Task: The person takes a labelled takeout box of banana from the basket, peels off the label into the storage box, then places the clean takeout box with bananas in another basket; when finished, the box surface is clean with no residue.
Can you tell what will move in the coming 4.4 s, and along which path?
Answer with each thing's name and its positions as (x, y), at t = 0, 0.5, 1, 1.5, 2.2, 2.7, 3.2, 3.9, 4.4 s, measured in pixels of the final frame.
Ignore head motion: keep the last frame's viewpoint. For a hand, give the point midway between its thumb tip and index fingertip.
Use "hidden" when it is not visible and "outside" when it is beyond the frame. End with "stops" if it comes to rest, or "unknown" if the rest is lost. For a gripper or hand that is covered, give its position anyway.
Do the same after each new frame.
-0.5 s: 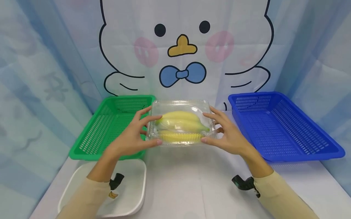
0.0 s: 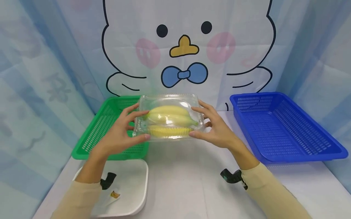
clear plastic takeout box with bananas: (169, 118) (152, 112) (138, 110) (126, 110) (118, 115) (121, 119) (122, 121) (123, 121) (124, 123)
left hand: (150, 123) (131, 118) (118, 115) (106, 115) (97, 117) (103, 118) (104, 121) (105, 125) (105, 126)
right hand: (192, 121) (173, 115) (160, 110) (148, 111) (138, 113) (139, 117) (137, 119) (137, 124) (138, 124)

